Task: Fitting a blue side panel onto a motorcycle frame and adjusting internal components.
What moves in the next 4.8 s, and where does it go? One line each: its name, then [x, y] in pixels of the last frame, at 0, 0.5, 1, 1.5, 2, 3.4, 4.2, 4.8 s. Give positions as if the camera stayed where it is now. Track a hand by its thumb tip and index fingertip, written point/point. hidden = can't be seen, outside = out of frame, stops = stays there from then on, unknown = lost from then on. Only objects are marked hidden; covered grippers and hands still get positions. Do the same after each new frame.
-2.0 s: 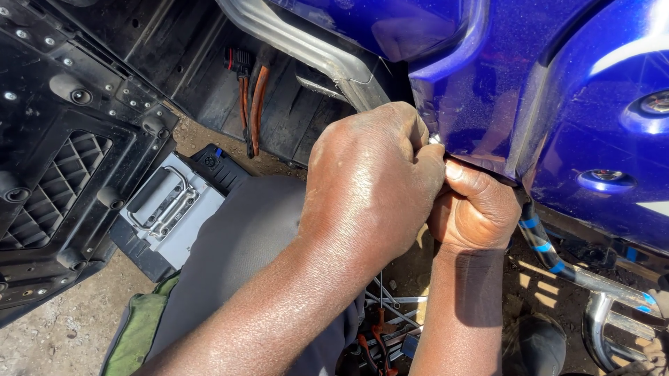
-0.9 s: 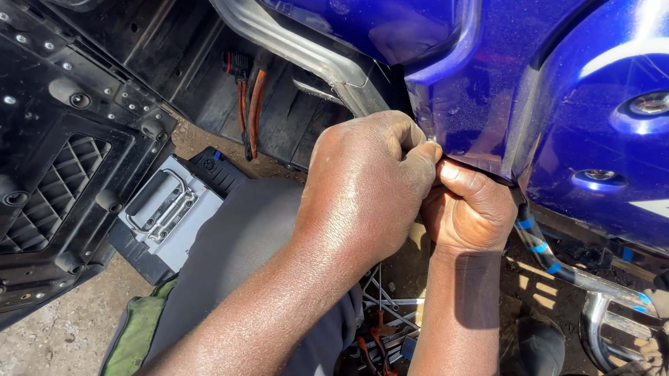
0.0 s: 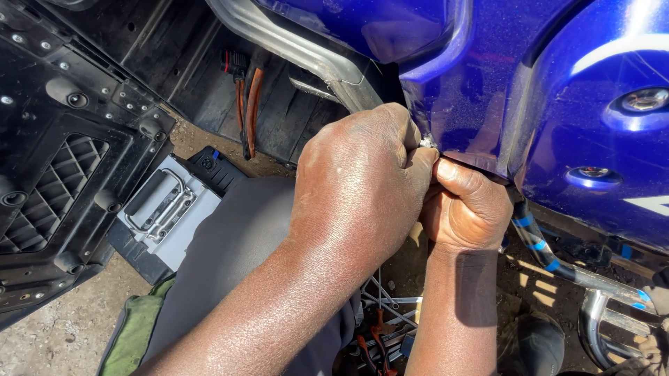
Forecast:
left hand: [421, 150]/[398, 166] [425, 147]/[411, 182] [425, 146]/[396, 172] [422, 150]/[400, 182] [428, 149]/[398, 170] [432, 148]/[428, 190] [422, 151]/[395, 177] [411, 172]/[417, 193]
right hand: [445, 167]/[454, 114] [440, 163]/[448, 126] [434, 161]/[452, 118] [447, 164]/[445, 135] [439, 162]/[456, 117] [453, 169]/[451, 129] [477, 167]/[443, 197] [481, 165]/[449, 204]

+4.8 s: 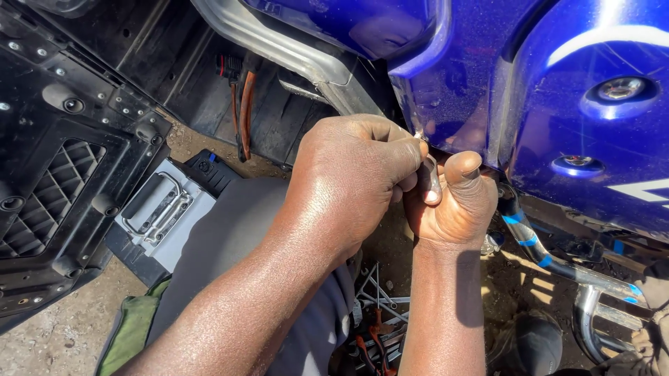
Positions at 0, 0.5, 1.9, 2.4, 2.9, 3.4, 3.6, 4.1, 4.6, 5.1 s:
left hand: [402, 169]/[408, 189] [417, 154]/[429, 195] [410, 152]/[388, 176] [408, 156]/[410, 187] [426, 143]/[407, 181] [421, 144]/[419, 185] [416, 153]/[420, 174] [410, 163]/[425, 185] [424, 146]/[423, 186] [425, 141]/[421, 181]
right hand: [471, 161]/[442, 201] [467, 163]/[417, 146] [460, 166]/[458, 105] [460, 164]/[446, 107] [460, 160]/[455, 117] [454, 156]/[460, 117] [458, 157]/[417, 167] [456, 158]/[427, 181] [454, 158]/[425, 164] [454, 158]/[424, 155]

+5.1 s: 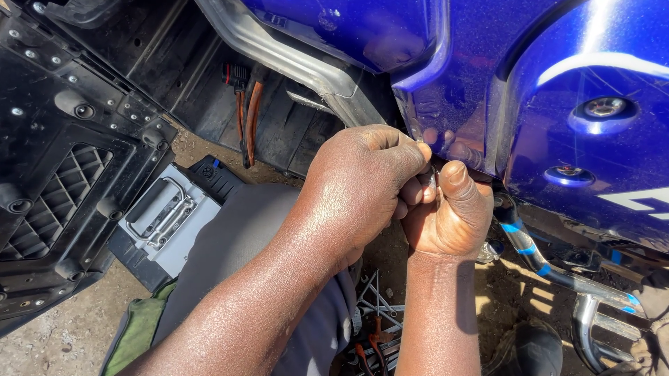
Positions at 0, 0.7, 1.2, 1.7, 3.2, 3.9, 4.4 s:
left hand: [425, 151]/[421, 189] [426, 151]/[418, 190] [424, 155]/[413, 187] [427, 153]/[410, 187] [427, 147]/[413, 185] [425, 151]/[414, 179] [421, 148]/[423, 175]
right hand: [454, 167]/[425, 164] [453, 170]/[436, 138] [449, 166]/[444, 135] [437, 173]/[449, 125] [446, 176]/[433, 136] [440, 172]/[420, 168] [457, 171]/[424, 172]

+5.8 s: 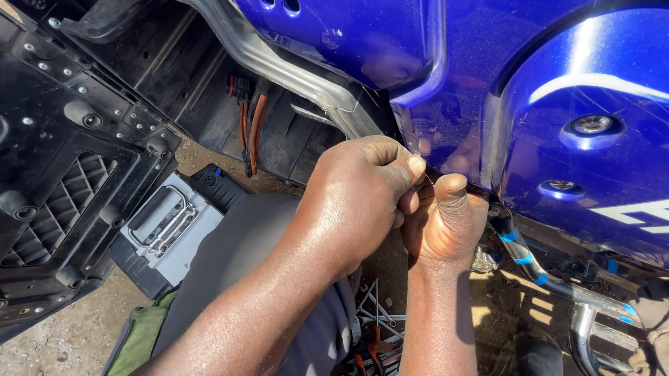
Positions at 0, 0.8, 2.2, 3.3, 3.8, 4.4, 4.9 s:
left hand: [419, 161]/[405, 202] [415, 168]/[389, 206] [408, 172]/[404, 199] [417, 168]/[390, 180] [417, 168]/[410, 202] [425, 168]/[389, 196] [422, 161]/[413, 198]
right hand: [454, 179]/[423, 148] [454, 179]/[433, 139] [451, 176]/[458, 116] [453, 177]/[450, 133] [452, 179]/[442, 170] [450, 178]/[440, 141] [452, 179]/[410, 173]

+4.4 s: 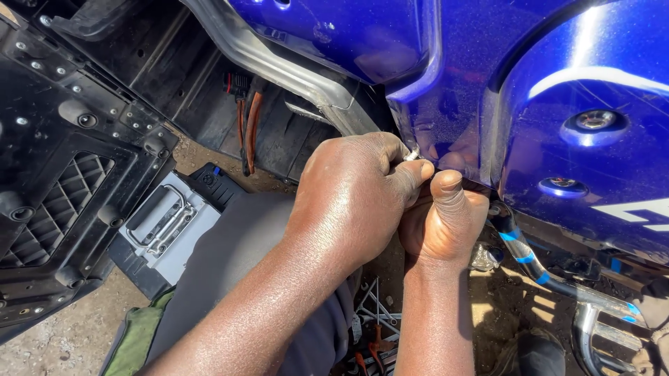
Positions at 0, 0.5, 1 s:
left hand: [422, 167]/[386, 195] [419, 159]/[409, 198] [411, 167]/[390, 179]
right hand: [447, 176]/[437, 139] [449, 177]/[408, 172] [449, 175]/[448, 126]

